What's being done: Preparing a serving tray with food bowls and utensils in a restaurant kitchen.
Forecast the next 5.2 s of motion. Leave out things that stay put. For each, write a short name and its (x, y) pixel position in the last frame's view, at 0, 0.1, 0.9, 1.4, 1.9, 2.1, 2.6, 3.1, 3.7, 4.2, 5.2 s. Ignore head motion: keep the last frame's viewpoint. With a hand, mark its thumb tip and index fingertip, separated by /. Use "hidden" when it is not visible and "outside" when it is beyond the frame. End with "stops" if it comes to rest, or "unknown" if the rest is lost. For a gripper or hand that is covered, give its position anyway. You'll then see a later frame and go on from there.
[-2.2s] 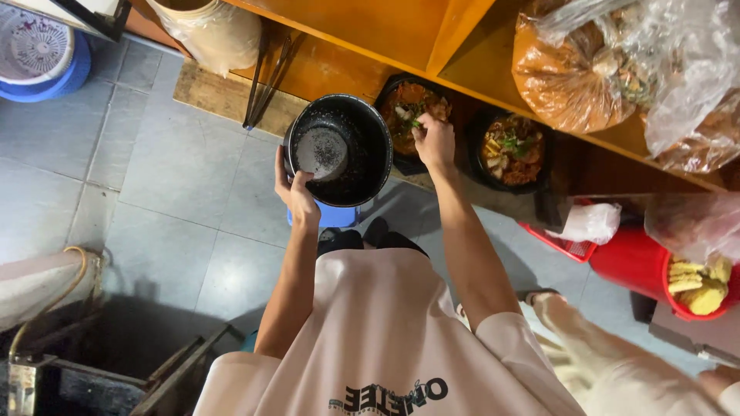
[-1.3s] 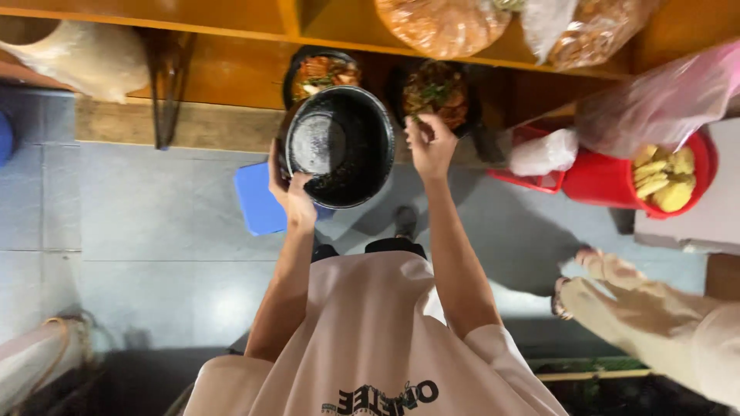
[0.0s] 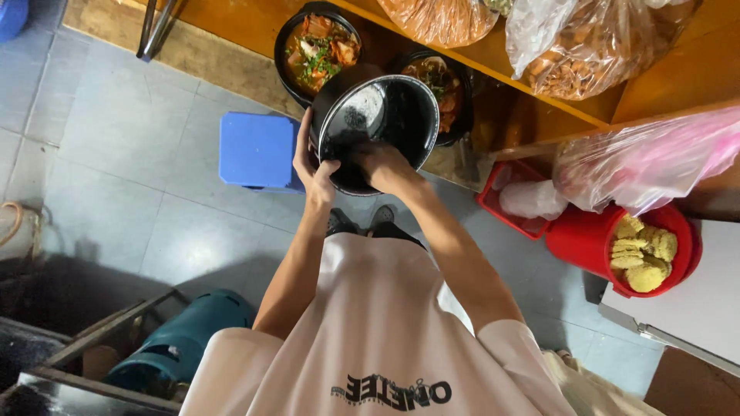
black metal pot: (375, 129) (370, 129) (400, 127) (395, 126) (381, 146) (375, 149) (380, 148) (372, 128) (393, 134) (384, 139) (366, 121)
left hand: (333, 163)/(310, 105) (329, 164)/(307, 106) (362, 162)/(340, 102) (361, 164)/(332, 109) (341, 171)/(323, 121) (335, 170)/(319, 121) (341, 167)/(325, 117) (348, 159)/(313, 115) (368, 166)/(332, 120) (354, 166)/(326, 116) (343, 150)/(310, 106)
right hand: (363, 165)/(347, 154) (371, 161)/(354, 149) (384, 147)/(380, 143) (377, 147)/(383, 122) (361, 180)/(379, 176) (365, 181)/(372, 180) (359, 176)/(357, 182) (459, 125)/(470, 111) (411, 132)/(414, 122) (367, 159)/(371, 138) (401, 118)/(394, 116)

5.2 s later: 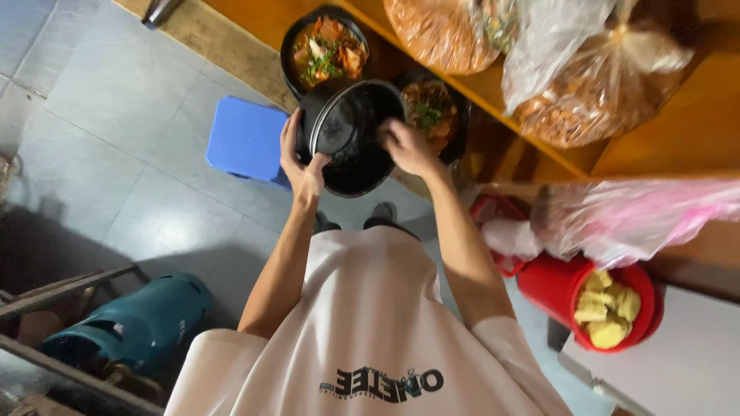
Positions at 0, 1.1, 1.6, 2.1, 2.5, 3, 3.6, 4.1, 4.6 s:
black metal pot: (351, 136) (316, 159) (305, 186) (312, 198) (331, 204) (318, 186) (267, 146) (229, 91) (258, 86)
left hand: (324, 159)/(301, 111) (269, 189)/(251, 128) (266, 224)/(243, 168) (280, 241)/(249, 191) (293, 235)/(272, 183) (285, 207)/(266, 160) (238, 191)/(221, 168) (209, 130)/(205, 121) (226, 108)/(220, 98)
right hand: (386, 141)/(381, 137) (328, 186)/(331, 183) (324, 191)/(323, 185) (304, 229)/(298, 225) (319, 233)/(305, 216) (404, 181)/(415, 169) (319, 163)/(323, 150) (271, 142)/(282, 120) (260, 135)/(278, 118)

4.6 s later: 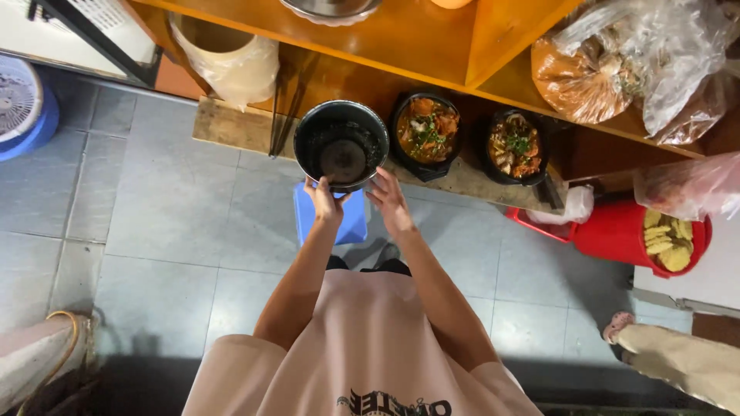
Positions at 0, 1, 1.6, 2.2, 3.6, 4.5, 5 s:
black metal pot: (341, 146) (354, 147) (364, 173) (361, 174) (91, 195) outside outside
metal tongs: (288, 104) (288, 104) (288, 104) (287, 115) outside outside outside
left hand: (325, 176)/(311, 169) (337, 177)/(326, 167) (291, 170)/(309, 167) (297, 159)/(279, 155) outside/(3, 270) outside outside
right hand: (377, 188)/(379, 166) (373, 182)/(384, 177) (356, 216)/(368, 198) (372, 215)/(374, 200) (127, 227)/(130, 210) (24, 177)/(43, 159) outside

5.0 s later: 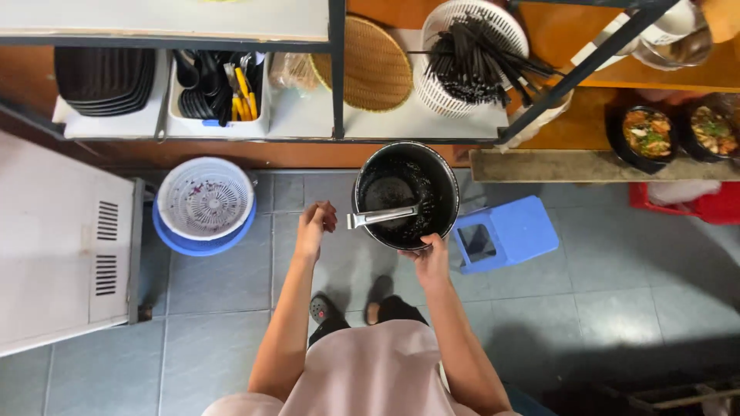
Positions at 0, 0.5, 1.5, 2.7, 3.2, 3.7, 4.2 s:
black metal pot: (406, 196) (408, 171) (391, 158) (365, 119) (354, 100) (349, 89) (354, 80)
metal tongs: (385, 215) (385, 197) (360, 176) (339, 134) (327, 111) (332, 111) (360, 101)
round woven bamboo tray: (362, 64) (362, 64) (359, 84) (311, 53) (313, 58) (314, 72) (318, 70)
left hand: (323, 202)/(332, 210) (312, 171)/(318, 169) (318, 95)/(321, 104) (281, 93)/(282, 105) (280, 95)/(277, 100) (276, 101)/(278, 106) (290, 102)/(292, 115)
right hand: (425, 237)/(426, 219) (431, 215)/(433, 195) (406, 207)/(419, 191) (392, 163)/(406, 156) (380, 144)/(394, 137) (369, 125)/(380, 118) (349, 126)/(364, 104)

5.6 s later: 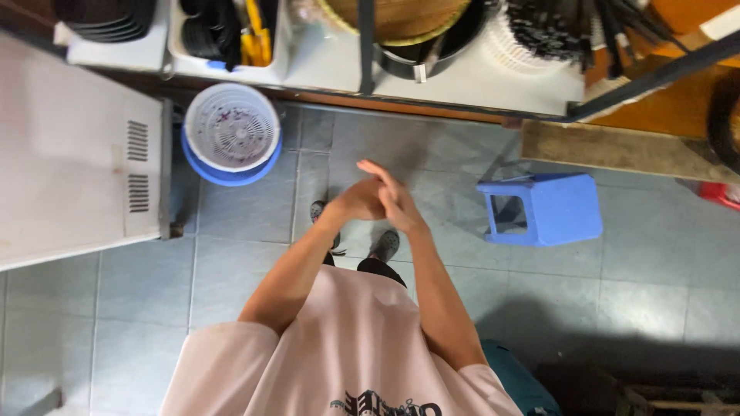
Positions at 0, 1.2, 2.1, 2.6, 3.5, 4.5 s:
left hand: (388, 208)/(391, 201) (362, 120)/(353, 79) (374, 166)/(366, 178) (411, 247)/(412, 241) (644, 412)/(639, 408) outside
right hand: (382, 189)/(364, 164) (381, 155)/(386, 148) (390, 176)/(392, 178) (422, 259)/(423, 258) (633, 413)/outside outside

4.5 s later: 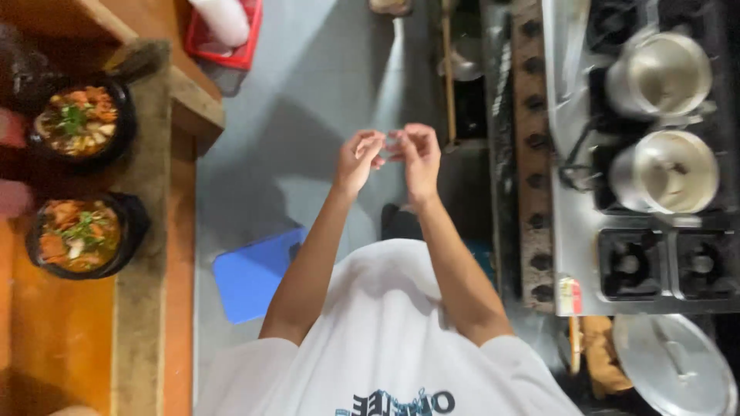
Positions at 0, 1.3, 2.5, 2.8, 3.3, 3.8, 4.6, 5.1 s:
round dark serving tray: hidden (418, 48) (160, 219) (115, 313) outside outside outside (74, 411)
bunch of black chopsticks: hidden (433, 67) (183, 242) (153, 325) outside outside outside outside
pair of black spoons: hidden (406, 55) (146, 251) (108, 342) outside outside outside outside
left hand: (377, 142)/(379, 137) (381, 103)/(376, 102) (217, 290)/(204, 283) (203, 352)/(190, 347) outside outside outside outside
right hand: (400, 136)/(404, 129) (397, 108)/(393, 113) (216, 264)/(167, 251) (173, 325)/(127, 320) (148, 404)/(122, 404) outside outside outside

